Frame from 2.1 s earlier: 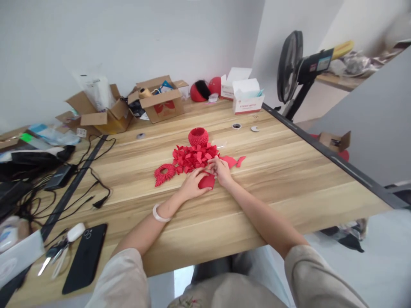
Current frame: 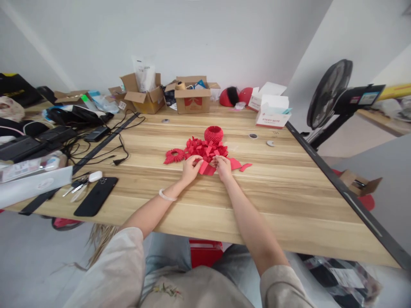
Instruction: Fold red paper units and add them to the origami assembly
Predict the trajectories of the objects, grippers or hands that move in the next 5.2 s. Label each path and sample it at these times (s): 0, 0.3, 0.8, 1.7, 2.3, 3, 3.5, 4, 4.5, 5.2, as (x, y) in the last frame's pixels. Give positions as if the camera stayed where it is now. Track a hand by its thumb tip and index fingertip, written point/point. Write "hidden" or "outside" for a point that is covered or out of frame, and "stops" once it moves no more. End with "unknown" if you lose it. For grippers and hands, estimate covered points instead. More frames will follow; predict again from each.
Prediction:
small red paper slip: (204, 167) (205, 167) (198, 164) (202, 162) (205, 164) (205, 162) (207, 164) (208, 165) (207, 162) (208, 159)
left hand: (203, 161)/(203, 160) (202, 162)/(204, 161) (194, 162)/(199, 160) (199, 164)/(202, 160) (203, 164)/(204, 163) (205, 162)/(206, 163) (206, 165)/(207, 167) (208, 167)/(209, 166) (207, 163)/(205, 163) (207, 161)/(207, 160)
right hand: (215, 156)/(214, 159) (213, 156)/(213, 159) (210, 157)/(210, 158) (204, 163)/(204, 161) (206, 161)/(207, 160) (205, 162)/(206, 160) (207, 163)/(207, 162) (209, 163)/(209, 162) (209, 164)/(209, 162) (210, 161)/(210, 161)

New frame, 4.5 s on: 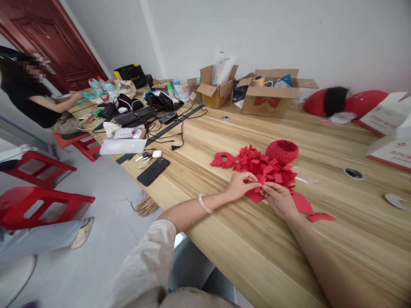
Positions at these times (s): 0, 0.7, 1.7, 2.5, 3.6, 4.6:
right hand: (264, 188)/(264, 185) (268, 185)/(267, 185) (269, 184)/(262, 185) (269, 184)/(262, 187) (270, 184)/(265, 189) (274, 183)/(271, 190)

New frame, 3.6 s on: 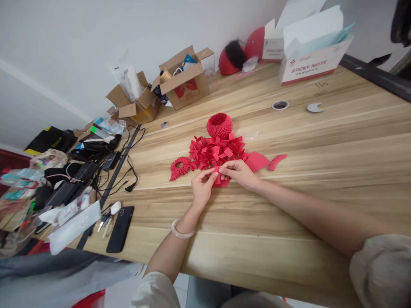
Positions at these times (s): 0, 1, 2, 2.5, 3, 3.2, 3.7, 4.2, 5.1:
right hand: (219, 171)/(220, 175) (221, 167)/(225, 172) (217, 181)/(224, 185) (219, 173)/(223, 174) (218, 176)/(217, 174) (217, 177)/(218, 173) (220, 173)/(219, 168) (220, 173)/(220, 168) (220, 172)/(221, 173)

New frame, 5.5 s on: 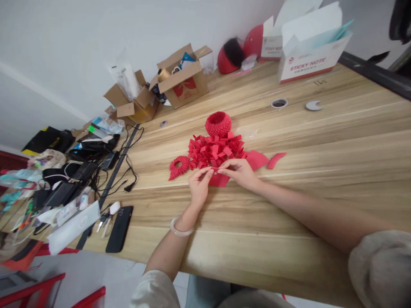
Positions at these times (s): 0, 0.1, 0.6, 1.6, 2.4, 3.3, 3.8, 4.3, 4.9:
left hand: (213, 170)/(212, 168) (214, 171)/(212, 168) (211, 169)/(210, 166) (232, 190)/(229, 176) (222, 181)/(224, 172) (222, 182)/(220, 172) (220, 181)/(221, 173) (225, 183)/(220, 171) (221, 178)/(222, 174)

